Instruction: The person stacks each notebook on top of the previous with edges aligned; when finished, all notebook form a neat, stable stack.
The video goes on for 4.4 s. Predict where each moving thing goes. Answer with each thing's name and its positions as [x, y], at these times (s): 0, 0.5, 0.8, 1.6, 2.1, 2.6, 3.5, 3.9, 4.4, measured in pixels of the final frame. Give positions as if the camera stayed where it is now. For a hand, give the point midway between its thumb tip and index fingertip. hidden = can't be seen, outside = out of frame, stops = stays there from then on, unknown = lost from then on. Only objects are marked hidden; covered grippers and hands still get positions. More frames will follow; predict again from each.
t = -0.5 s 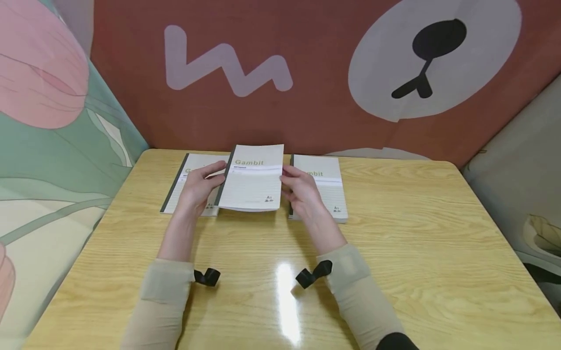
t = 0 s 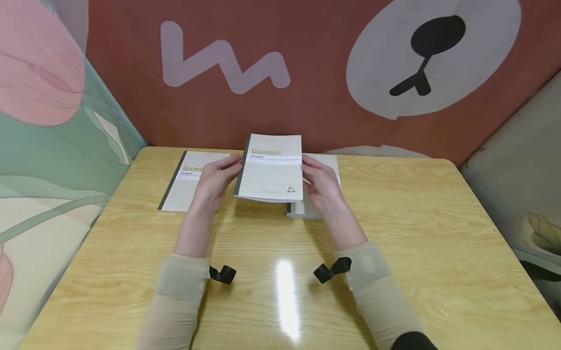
white Gambit notebook: [271, 166] [303, 170] [313, 174] [316, 179] stops
left hand: [243, 160] [274, 165] [286, 168] [289, 172] stops
right hand: [303, 158] [333, 163] [343, 168] [345, 172] stops

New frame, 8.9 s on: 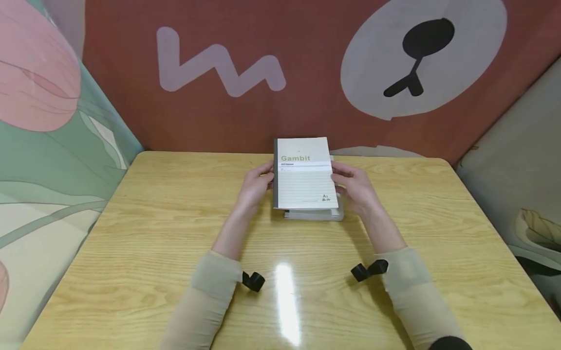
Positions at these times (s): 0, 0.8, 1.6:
white Gambit notebook: [304, 172] [312, 177] [314, 180]
left hand: [275, 167] [286, 172] [291, 174]

